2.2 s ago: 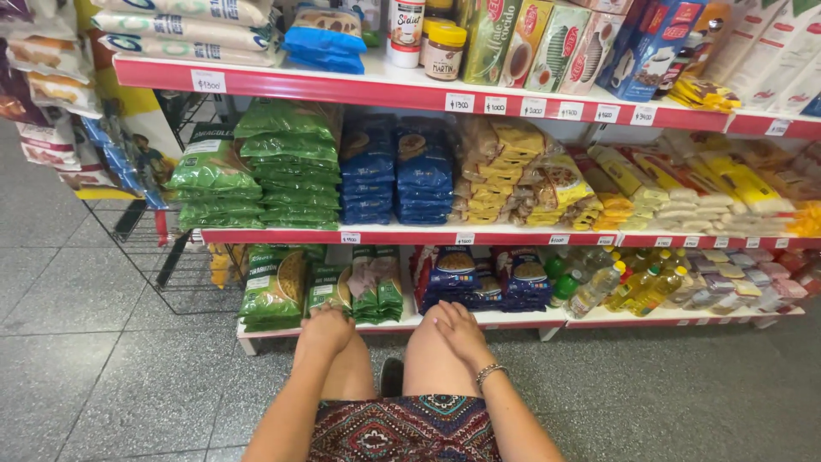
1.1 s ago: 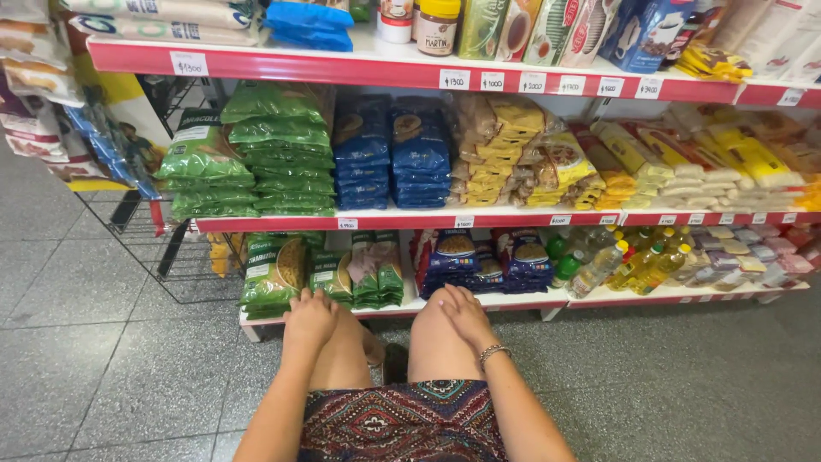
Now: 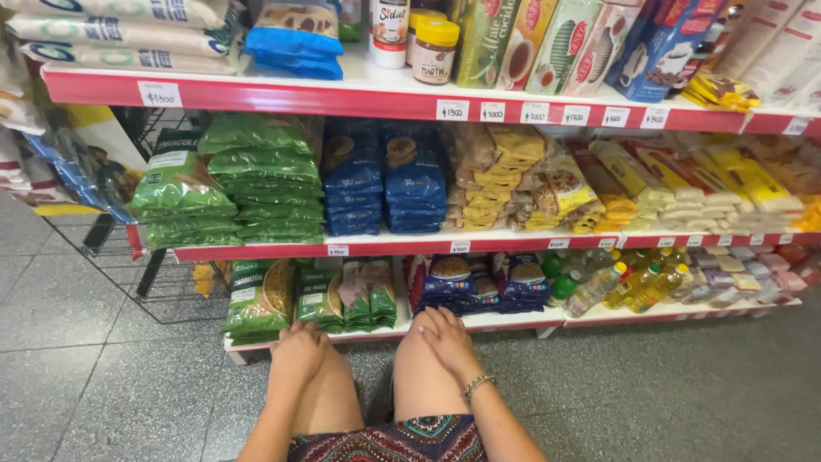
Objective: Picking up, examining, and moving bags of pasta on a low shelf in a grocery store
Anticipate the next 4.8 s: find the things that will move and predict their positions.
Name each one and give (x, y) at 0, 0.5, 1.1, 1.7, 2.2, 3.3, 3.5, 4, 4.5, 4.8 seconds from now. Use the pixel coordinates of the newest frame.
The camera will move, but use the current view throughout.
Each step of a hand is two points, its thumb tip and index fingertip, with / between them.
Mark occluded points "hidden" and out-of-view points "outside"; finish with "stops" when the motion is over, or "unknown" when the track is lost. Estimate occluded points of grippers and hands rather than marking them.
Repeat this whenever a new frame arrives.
pinkish-grey cloth: (355, 285) (355, 285) (355, 285) (355, 285) (355, 285) (371, 281) (385, 298) (373, 289) (384, 301) (391, 289)
left hand: (322, 336)/(316, 333) (330, 333)/(318, 330) (335, 335)/(322, 332) (370, 260)/(372, 251) (364, 343)/(357, 319) (373, 289)/(362, 282) (377, 292)/(373, 279) (373, 306)/(360, 294) (376, 342)/(370, 338) (353, 313)/(352, 287)
right hand: (422, 327)/(427, 309) (426, 327)/(430, 309) (420, 325)/(425, 306) (420, 324)/(428, 305) (440, 298)/(445, 289) (415, 307)/(421, 308) (412, 307)/(421, 308) (387, 306)/(383, 295) (401, 295)/(399, 289) (413, 282)/(413, 277)

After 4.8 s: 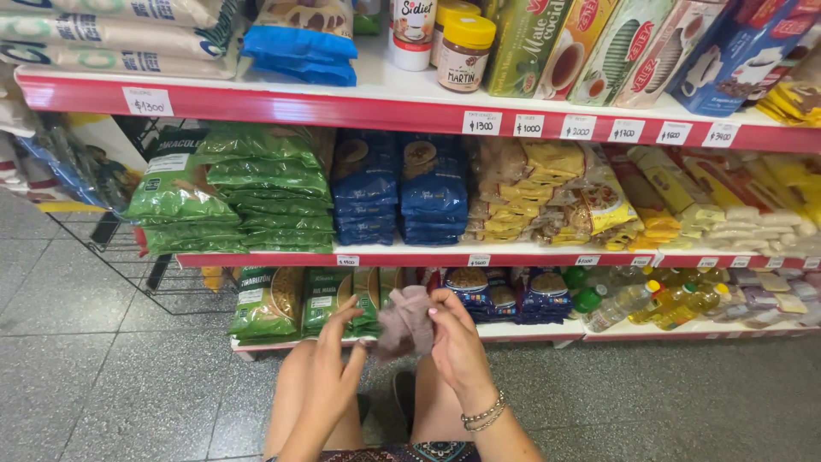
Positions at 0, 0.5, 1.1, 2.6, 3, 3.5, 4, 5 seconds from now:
pinkish-grey cloth: (405, 322) (377, 367) (389, 302) (405, 338) (407, 345) (418, 340) (433, 340) (395, 285)
blue pasta bag: (364, 169) (364, 169) (364, 169) (364, 169) (364, 169) (364, 169) (362, 196) (367, 366)
left hand: (362, 345)/(363, 315) (379, 325)/(386, 321) (353, 288)/(335, 303) (406, 316)/(414, 304) (405, 306)/(412, 287) (363, 215)/(377, 221) (359, 228)/(357, 241) (319, 429)/(320, 421)
right hand: (430, 312)/(430, 306) (397, 346)/(417, 345) (425, 280)/(432, 288) (404, 334)/(399, 335) (417, 323)/(392, 318) (459, 324)/(422, 315) (476, 329)/(441, 317) (406, 297)/(386, 281)

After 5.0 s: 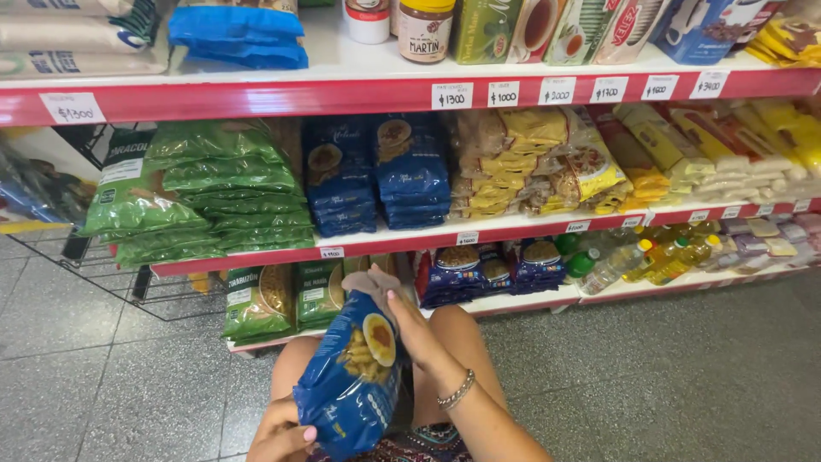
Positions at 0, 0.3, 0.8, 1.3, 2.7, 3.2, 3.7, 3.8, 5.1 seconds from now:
pinkish-grey cloth: (373, 285) (409, 297) (453, 333) (547, 360) (475, 335) (360, 319) (409, 291) (426, 296) (375, 310)
blue pasta bag: (351, 373) (351, 385) (391, 390) (425, 438) stops
blue pasta bag: (337, 167) (337, 167) (337, 167) (337, 167) (325, 297) (361, 393) (330, 398) (344, 399) (332, 409)
left hand: (312, 437)/(312, 429) (275, 416)/(283, 414) (341, 384)/(340, 377) (326, 377)/(320, 361) (315, 335)/(313, 343) (349, 452)/(342, 451) unknown
right hand: (388, 294)/(368, 276) (420, 303)/(394, 317) (449, 342)/(456, 338) (554, 339)/(551, 328) (504, 334)/(489, 311) (380, 327)/(360, 296) (415, 293)/(392, 283) (428, 301)/(406, 284) (394, 317)/(372, 293)

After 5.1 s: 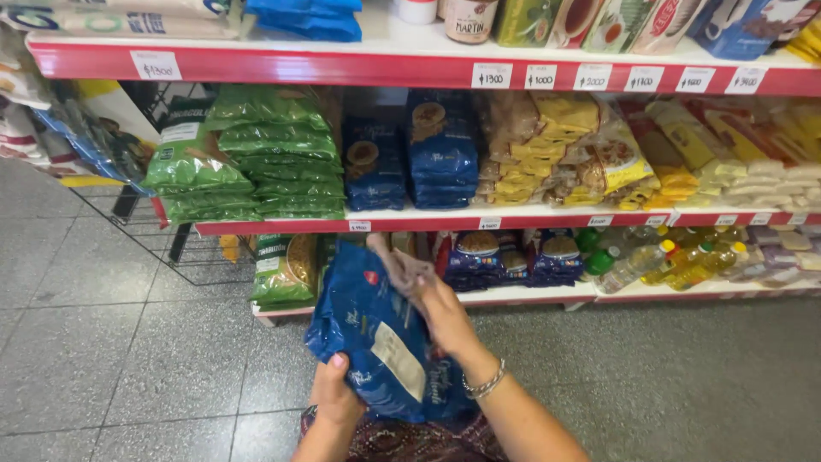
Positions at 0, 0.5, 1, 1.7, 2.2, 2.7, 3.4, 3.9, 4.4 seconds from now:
pinkish-grey cloth: (404, 272) (508, 304) (510, 316) (489, 320) (480, 317) (480, 317) (472, 265) (419, 251) (497, 313)
blue pasta bag: (372, 334) (414, 391) (407, 354) (407, 354) (407, 354) (407, 354) (407, 354) (407, 354) hidden
blue pasta bag: (373, 159) (373, 159) (373, 159) (373, 159) (359, 156) (361, 156) (369, 220) (395, 277) (422, 335)
left hand: (346, 359)/(356, 320) (458, 447)/(462, 367) (370, 204)/(378, 205) (367, 195)/(370, 195) (370, 191)/(366, 194) (369, 194)/(362, 203) (358, 283)/(358, 277) unknown
right hand: (421, 279)/(401, 256) (548, 290)/(508, 274) (545, 299)/(516, 288) (519, 296)/(486, 288) (507, 296)/(475, 289) (506, 301)/(476, 293) (473, 284)/(470, 250) (426, 249)/(413, 224) (496, 319)/(486, 310)

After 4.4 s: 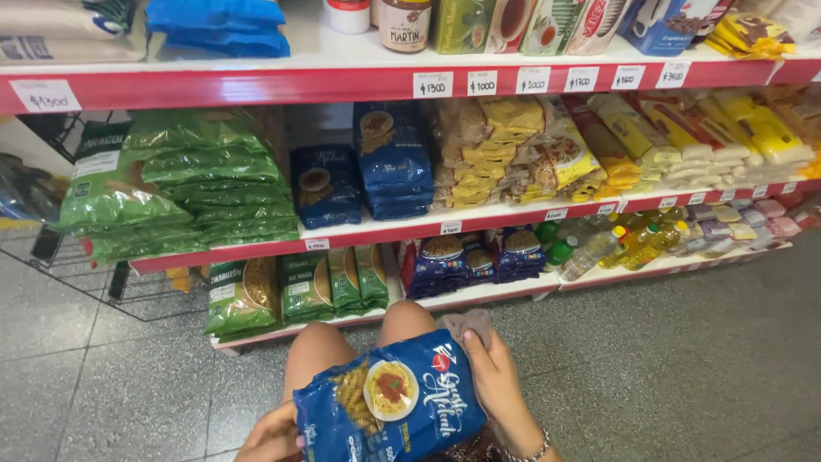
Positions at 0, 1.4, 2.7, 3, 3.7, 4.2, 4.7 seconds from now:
pinkish-grey cloth: (470, 326) (494, 335) (336, 351) (365, 288) (435, 339) (508, 319) (468, 304)
blue pasta bag: (389, 400) (422, 434) (422, 434) (422, 434) (422, 434) hidden hidden
blue pasta bag: (326, 185) (334, 213) (392, 300) (343, 346) (343, 320) (389, 432) (397, 404)
left hand: (311, 438)/(306, 433) (323, 237)/(316, 243) (365, 347)/(337, 313) (318, 363)/(316, 332) (256, 301)/(305, 280) (423, 384)/(431, 332) (426, 432)/(418, 362)
right hand: (468, 334)/(458, 324) (512, 314)/(474, 313) (386, 366)/(381, 330) (384, 333)/(373, 271) (444, 314)/(411, 327) (573, 303)/(508, 279) (475, 293)/(466, 292)

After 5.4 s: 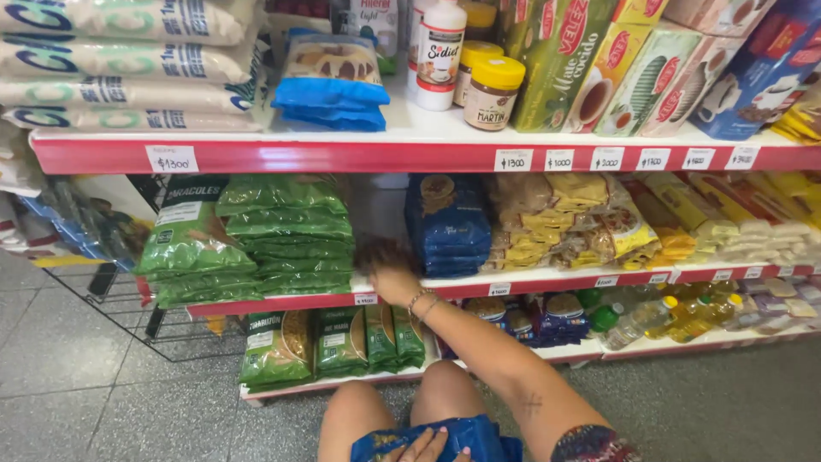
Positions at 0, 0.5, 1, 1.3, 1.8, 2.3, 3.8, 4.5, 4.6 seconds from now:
pinkish-grey cloth: (380, 257) (373, 225) (448, 329) (530, 375) (555, 398) (545, 320) (492, 294) (498, 381) (491, 378)
blue pasta bag: (430, 445) (407, 421) (494, 423) outside stops
blue pasta bag: (450, 212) (450, 212) (450, 212) (450, 212) (451, 209) (453, 283) (429, 355) (429, 398) (429, 396)
left hand: outside/(460, 434) (467, 449)/(469, 429) (460, 454)/(476, 429) (450, 264)/(452, 267) (435, 234)/(430, 243) (411, 296)/(419, 278) (373, 350)/(366, 321) (394, 402)/(372, 354) (390, 401)/(373, 358)
right hand: (369, 274)/(370, 275) (356, 231)/(354, 213) (457, 314)/(449, 304) (541, 363)/(537, 351) (575, 387)/(578, 385) (549, 344)/(541, 308) (479, 309)/(500, 307) (485, 391)/(496, 378) (478, 400)/(488, 377)

